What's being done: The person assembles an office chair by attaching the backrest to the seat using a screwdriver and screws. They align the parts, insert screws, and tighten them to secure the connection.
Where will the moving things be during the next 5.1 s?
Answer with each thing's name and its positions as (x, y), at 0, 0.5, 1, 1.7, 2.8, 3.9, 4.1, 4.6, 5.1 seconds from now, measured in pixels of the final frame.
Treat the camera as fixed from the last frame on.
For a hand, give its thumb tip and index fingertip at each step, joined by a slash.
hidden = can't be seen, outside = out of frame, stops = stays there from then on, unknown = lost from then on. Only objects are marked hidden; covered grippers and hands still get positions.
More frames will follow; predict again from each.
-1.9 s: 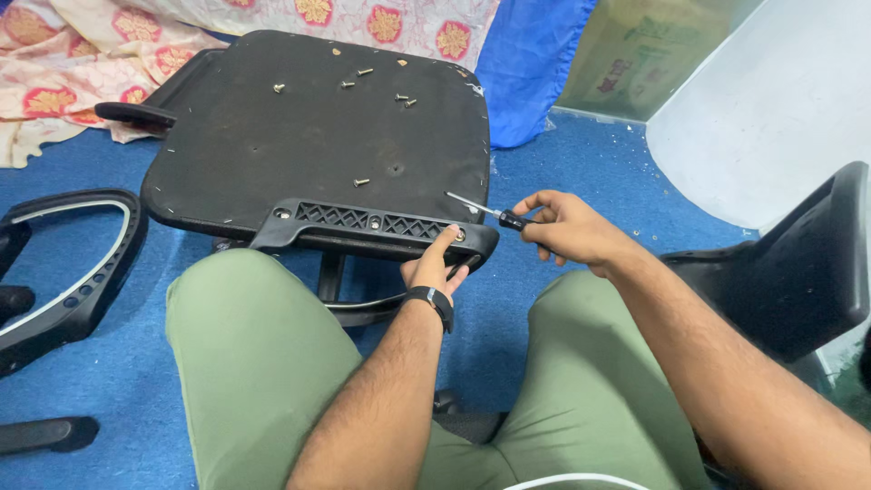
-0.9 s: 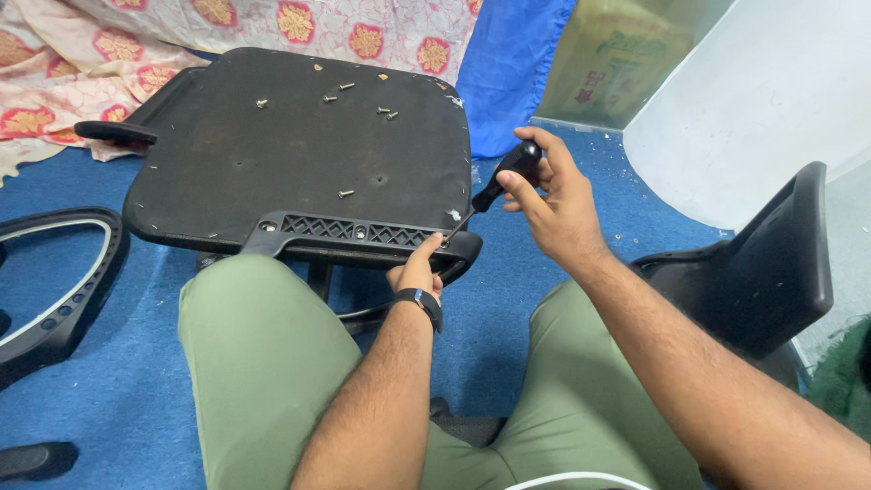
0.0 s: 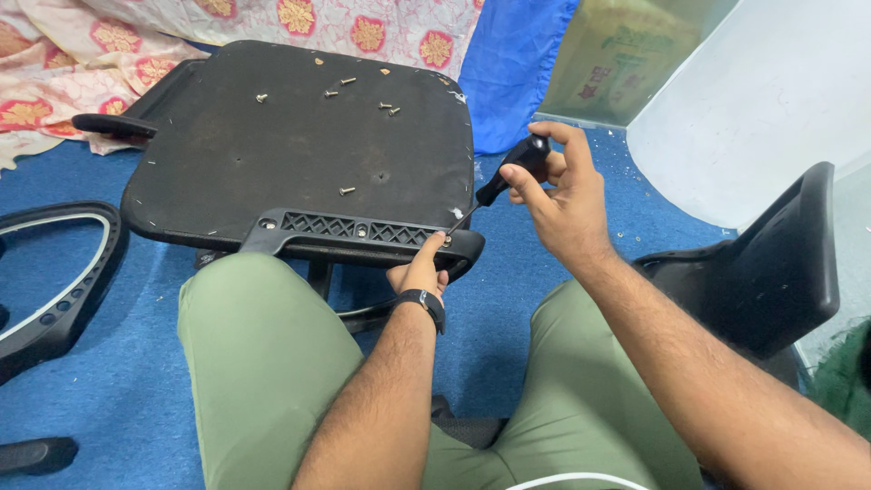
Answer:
black-handled screwdriver: (499, 181) (494, 188) (494, 193) (492, 185) (491, 186) (483, 189) (479, 189) (484, 194) (496, 186)
right hand: (506, 172)/(532, 131) (498, 179)/(524, 142) (495, 196)/(516, 161) (499, 188)/(515, 149) (496, 186)/(516, 148) (471, 173)/(520, 163) (493, 183)/(512, 168) (503, 181)/(523, 167) (526, 179)/(543, 161)

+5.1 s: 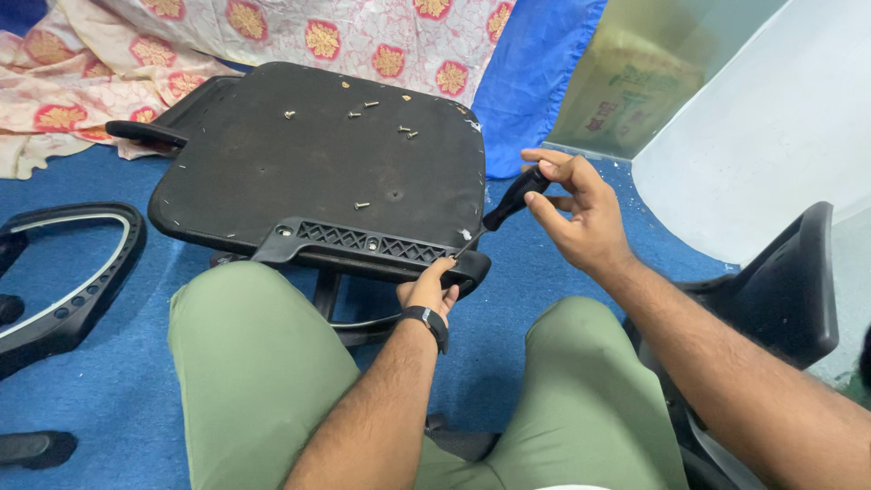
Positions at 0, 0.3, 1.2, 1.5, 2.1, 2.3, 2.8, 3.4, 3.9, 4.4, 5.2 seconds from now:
black-handled screwdriver: (505, 207) (506, 214) (494, 206) (487, 209) (493, 210) (500, 216) (497, 210) (502, 213) (495, 208) (502, 207) (492, 212)
left hand: (452, 259)/(441, 265) (452, 259)/(440, 264) (435, 250)/(436, 265) (450, 258)/(442, 263) stops
right hand: (534, 202)/(550, 186) (510, 194)/(555, 191) (495, 194)/(526, 179) (488, 195)/(512, 176) (508, 203)/(523, 179) (502, 201)/(536, 188) (510, 200)/(526, 180) (501, 193)/(541, 184) (505, 194)/(526, 176) (512, 191)/(537, 171) (501, 204)/(516, 178)

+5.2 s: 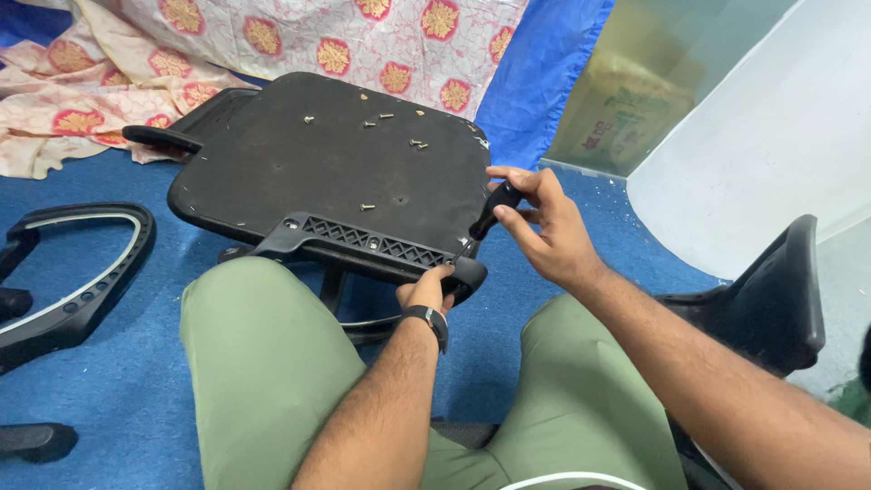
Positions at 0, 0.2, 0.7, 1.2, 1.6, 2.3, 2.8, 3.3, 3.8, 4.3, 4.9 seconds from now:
right hand: (498, 209)/(512, 184) (482, 209)/(515, 196) (492, 207)/(511, 180) (490, 215)/(503, 184) (483, 214)/(519, 193) (494, 205)/(524, 201) (499, 204)/(534, 199) (498, 203)/(524, 190) (503, 206)/(518, 178) (478, 213)/(512, 195) (488, 210)/(504, 189)

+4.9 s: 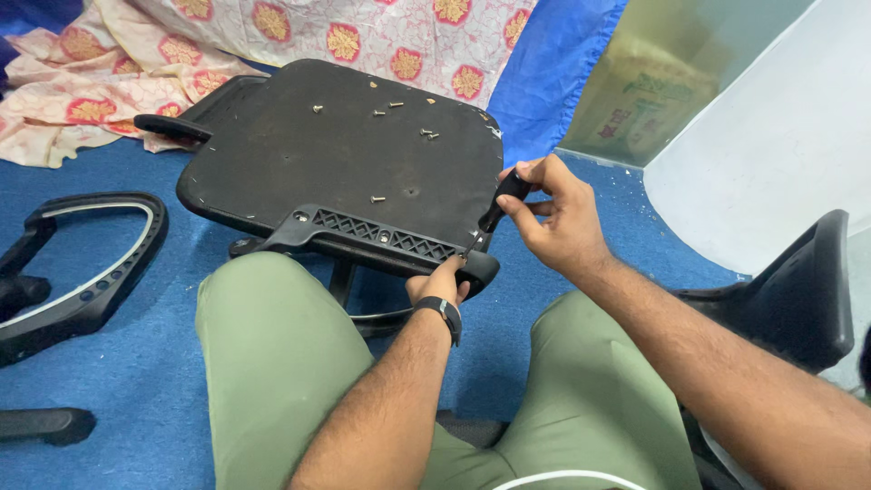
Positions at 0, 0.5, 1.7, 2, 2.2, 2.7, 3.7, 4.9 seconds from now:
black-handled screwdriver: (498, 208) (510, 207) (510, 214) (503, 206) (504, 206) (508, 205) (547, 209) (507, 279)
black loop armrest: (384, 242) (386, 240) (389, 240) (390, 238) (390, 237) (387, 238) (385, 248) (479, 192)
left hand: (463, 256)/(452, 262) (466, 256)/(455, 264) (468, 257)/(456, 259) (466, 254)/(456, 261) (466, 254)/(455, 258) (462, 252)/(451, 260) (415, 242)/(403, 232) (469, 216)/(451, 219)
right hand: (506, 199)/(523, 177) (514, 196)/(542, 176) (508, 193)/(550, 192) (520, 198)/(532, 180) (507, 192)/(530, 179) (524, 192)/(538, 173) (549, 168)/(557, 119) (488, 236)/(487, 253)

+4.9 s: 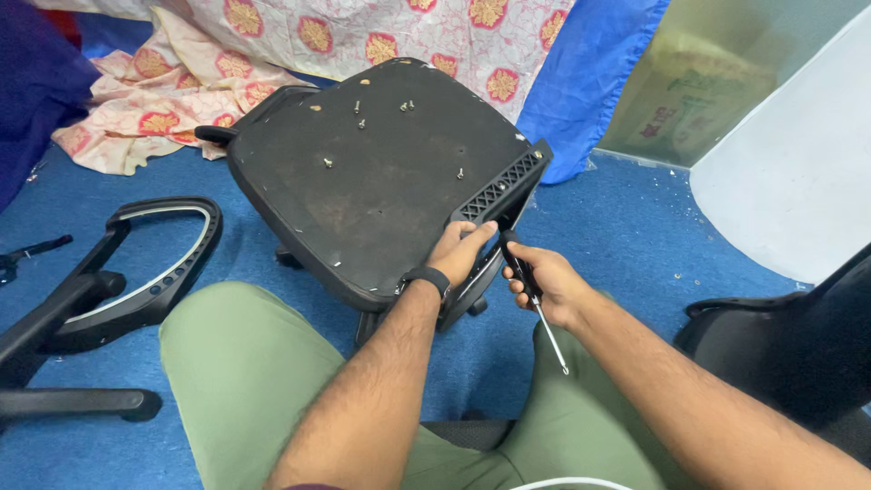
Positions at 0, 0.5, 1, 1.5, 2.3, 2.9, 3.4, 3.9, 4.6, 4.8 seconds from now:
black-handled screwdriver: (529, 289) (523, 294) (518, 298) (509, 303) (464, 303) (436, 311) (420, 302) (413, 302) (406, 312) (405, 304)
black chair seat: (374, 177) (375, 181) (386, 184) (426, 196) (424, 175) (489, 190) stops
black loop armrest: (493, 207) (493, 145) stops
black loop armrest with white trim: (144, 269) (144, 269) (144, 269) (144, 269) (144, 269) (144, 269) (228, 208) (229, 215) (239, 181) (249, 181)
left hand: (491, 225)/(475, 227) (437, 206)/(404, 185) (324, 201)/(258, 188) (372, 248)/(328, 257) (385, 266)/(386, 238) (329, 274)/(315, 269) (300, 283)/(281, 273) (297, 305)/(257, 281) (322, 260)/(303, 257) (338, 260)/(321, 261)
right hand: (510, 245)/(509, 262) (497, 264)/(501, 268) (493, 263)/(494, 265) (490, 264)/(489, 263) (444, 264)/(449, 272) (411, 270)/(419, 292) (393, 267)/(403, 294) (388, 272)/(397, 296) (379, 292)/(394, 310) (374, 303)/(389, 302)

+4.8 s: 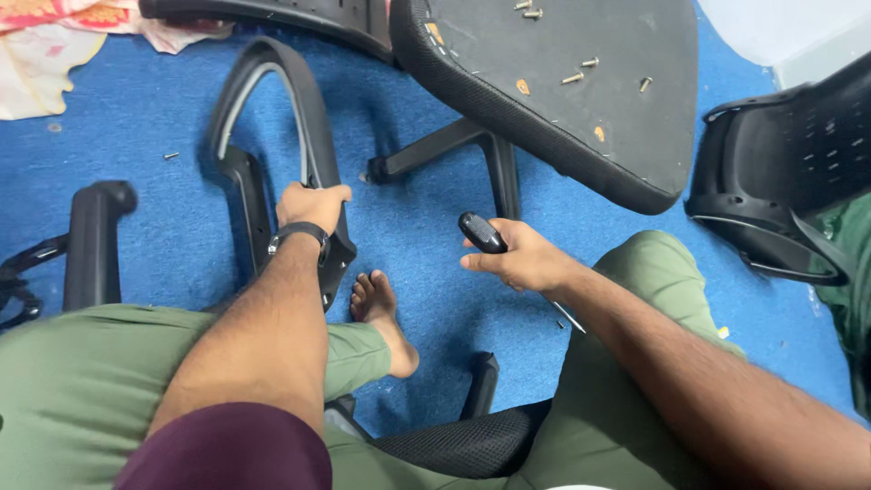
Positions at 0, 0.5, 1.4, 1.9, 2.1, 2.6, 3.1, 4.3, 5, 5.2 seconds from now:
black-handled screwdriver: (504, 256) (467, 244) (418, 222) (445, 243) (463, 237) (510, 205) (659, 149) (667, 165) (672, 207) (637, 222)
black loop armrest with white trim: (279, 163) (271, 134) (345, 163) (369, 213) (420, 249) (471, 210) (556, 214) hidden hidden outside
star chair base with metal mounting plate: (93, 272) (93, 272) (224, 240) (206, 211) (148, 209) (147, 162) hidden hidden hidden hidden
left hand: (347, 192)/(313, 193) (382, 150)/(345, 156) (361, 237)/(367, 272) (357, 202)/(363, 222) (313, 202)/(311, 227) (326, 158)/(334, 185) (365, 135)/(343, 155) (411, 112)/(392, 92) (523, 188)/(551, 141) (538, 157)/(587, 131)
right hand: (465, 264)/(472, 252) (422, 237)/(427, 225) (395, 231)/(418, 230) (428, 255)/(432, 235) (453, 249)/(457, 230) (495, 228)/(502, 203) (609, 147)/(608, 143) (648, 126)/(638, 108) (657, 187)/(653, 172) (613, 180)/(600, 190)

